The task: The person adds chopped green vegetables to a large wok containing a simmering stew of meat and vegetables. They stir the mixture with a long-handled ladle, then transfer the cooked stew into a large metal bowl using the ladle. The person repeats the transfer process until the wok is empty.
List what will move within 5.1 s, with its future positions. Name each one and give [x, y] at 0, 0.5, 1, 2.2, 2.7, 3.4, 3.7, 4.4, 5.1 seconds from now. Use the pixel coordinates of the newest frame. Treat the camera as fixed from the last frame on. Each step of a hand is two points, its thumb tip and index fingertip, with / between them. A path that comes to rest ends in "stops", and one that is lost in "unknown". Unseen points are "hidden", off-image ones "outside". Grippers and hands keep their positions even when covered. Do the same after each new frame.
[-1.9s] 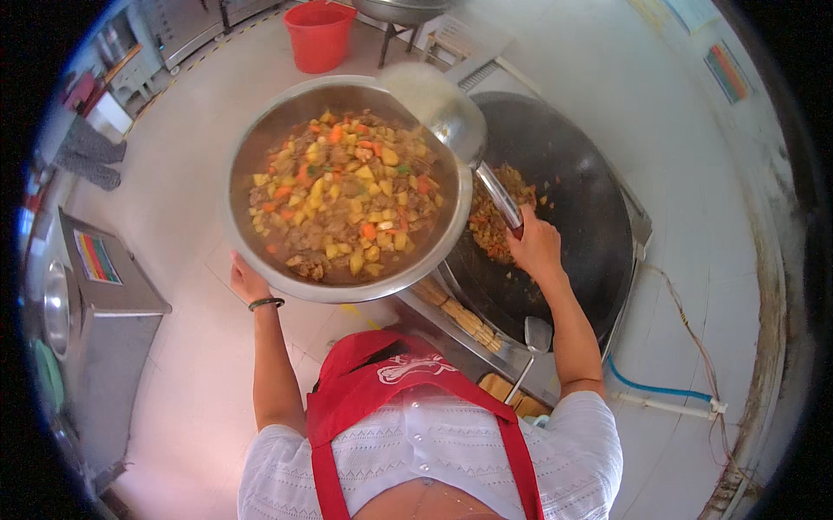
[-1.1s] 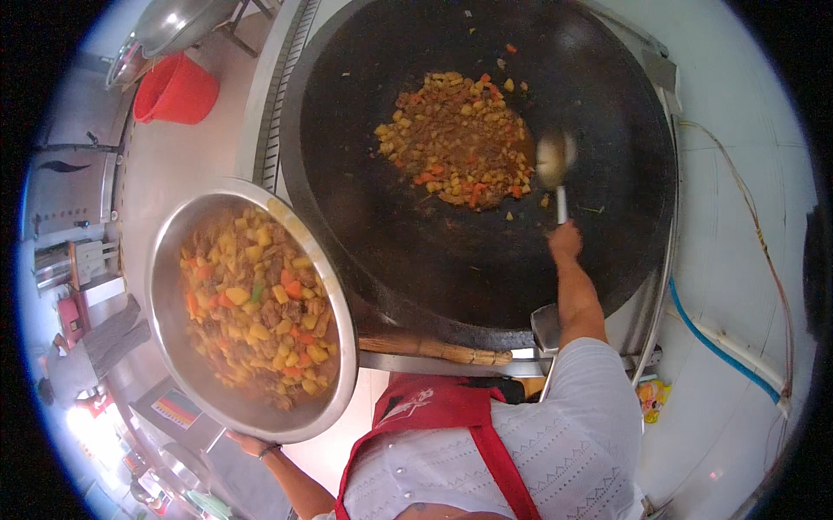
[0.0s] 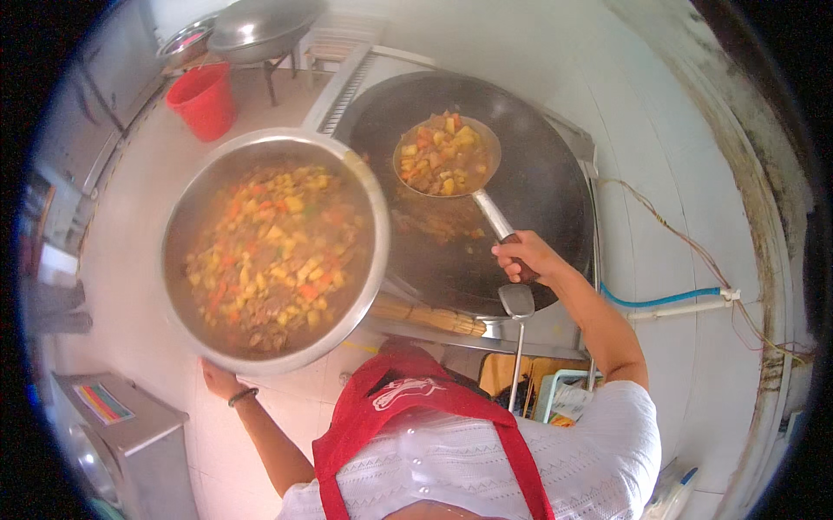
large metal ladle with wooden handle: [452, 162] [302, 217] [245, 316] [305, 213] [466, 139] [486, 190] [422, 182] [416, 146] [299, 179]
left hand: [202, 358]/[209, 354] [208, 388]/[211, 383] [226, 366]/[213, 366] [211, 366]/[208, 360] [197, 383]/[197, 383] [218, 472]/[227, 485] [209, 448]/[215, 457] [227, 353]/[232, 348] [399, 276]/[410, 261]
right hand: [496, 249]/[505, 251] [386, 295]/[393, 266] [263, 468]/[217, 424] [374, 283]/[380, 259] [476, 237]/[476, 238] [485, 238]/[487, 242] [412, 227]/[414, 232] [463, 238]/[472, 238] [408, 276]/[410, 252]

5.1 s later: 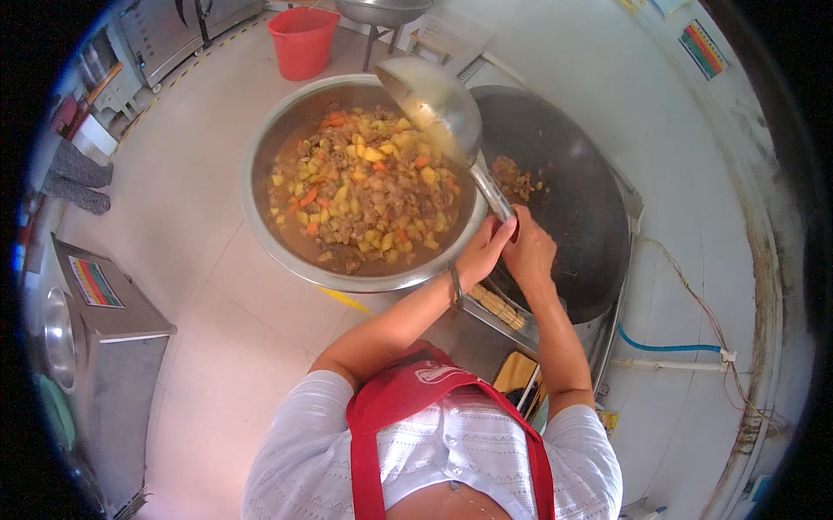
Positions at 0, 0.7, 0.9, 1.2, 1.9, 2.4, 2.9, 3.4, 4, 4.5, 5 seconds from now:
large metal ladle with wooden handle: [441, 121] [551, 181] [541, 166] [534, 133] [507, 137] [501, 150] [502, 152] [506, 136] [510, 165] [492, 213] [497, 198]
long-handled metal spatula: [534, 377] [542, 350] [541, 338] [568, 276] [603, 244] [532, 217] [563, 234] [554, 243] [557, 245] [566, 245] [550, 213]
left hand: [512, 221]/[513, 218] [526, 259]/[515, 260] [518, 237]/[511, 239] [517, 203]/[511, 207] [507, 203]/[502, 208] [506, 213]/[501, 215] [510, 217]/[507, 219] [514, 206]/[512, 211] [514, 225]/[512, 224] [492, 245]/[490, 250] [495, 223]/[495, 226]
right hand: [508, 229]/[516, 211] [525, 375]/[536, 377] [530, 362]/[535, 365] [561, 316]/[563, 311] [615, 253]/[621, 251] [542, 232]/[548, 238] [575, 244]/[581, 240] [567, 247]/[573, 252] [571, 257]/[568, 258] [575, 256]/[579, 258] [553, 238]/[554, 233]

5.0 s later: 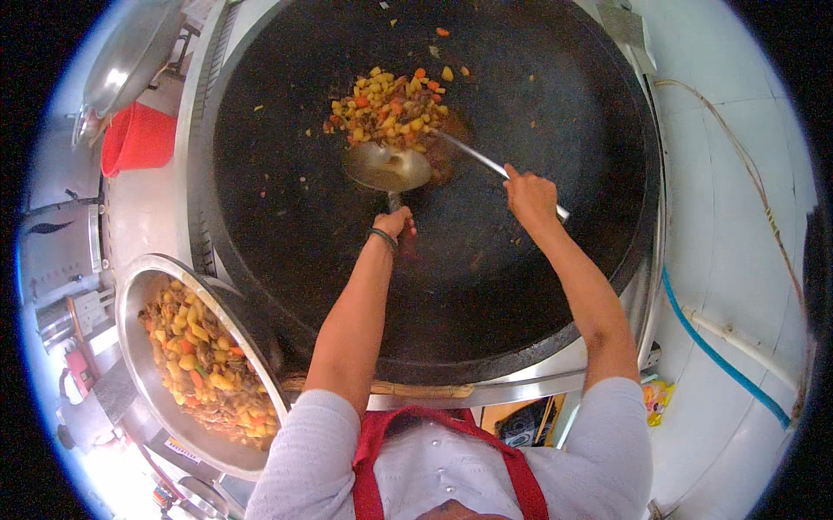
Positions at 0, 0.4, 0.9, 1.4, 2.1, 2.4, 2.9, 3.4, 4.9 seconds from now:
large metal ladle with wooden handle: [389, 172] [383, 169] [371, 167] [355, 175] [356, 157] [346, 180] [347, 170] [341, 155] [327, 196]
long-handled metal spatula: [476, 156] [545, 152] [442, 129] [517, 179] [486, 148] [479, 189] [415, 141] [526, 176] [402, 133]
left hand: [408, 211]/[409, 217] [408, 219]/[408, 228] [400, 215]/[400, 226] [393, 223]/[392, 231] [391, 205]/[391, 216] [389, 228]/[391, 237] [386, 220]/[388, 230] [382, 204]/[383, 214] [376, 254]/[377, 263]
right hand: [508, 186]/[509, 170] [579, 176]/[584, 167] [481, 165]/[484, 150] [553, 198]/[557, 187] [535, 191]/[536, 174] [516, 208]/[520, 199] [465, 175]/[464, 158] [559, 195]/[562, 188] [443, 156]/[447, 146]

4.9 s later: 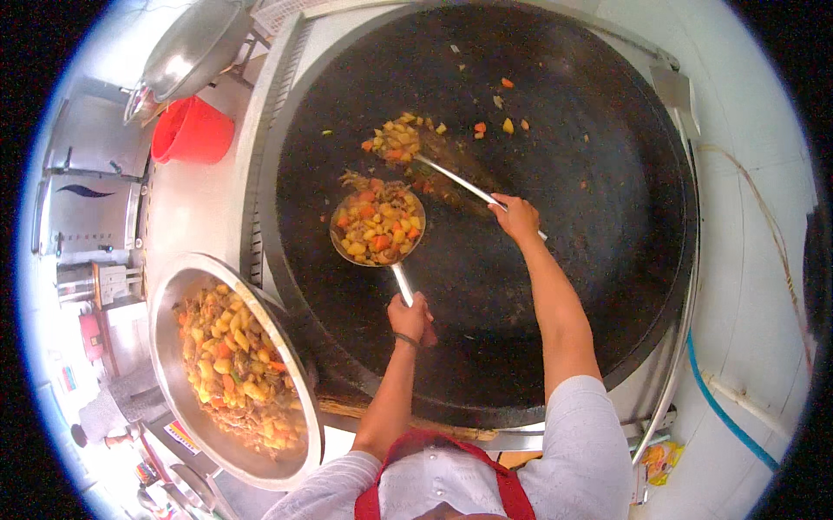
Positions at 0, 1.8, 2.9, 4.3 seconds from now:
large metal ladle with wooden handle: [380, 230] [174, 405] [292, 249] [375, 229]
long-handled metal spatula: [456, 178] [227, 429] [597, 277] [588, 100]
left hand: [420, 291]/[420, 300] [225, 456]/[214, 454] [337, 361]/[351, 357] [410, 304]/[410, 310]
right hand: [492, 206]/[496, 196] [346, 476]/[331, 479] [625, 288]/[636, 289] [606, 110]/[607, 112]

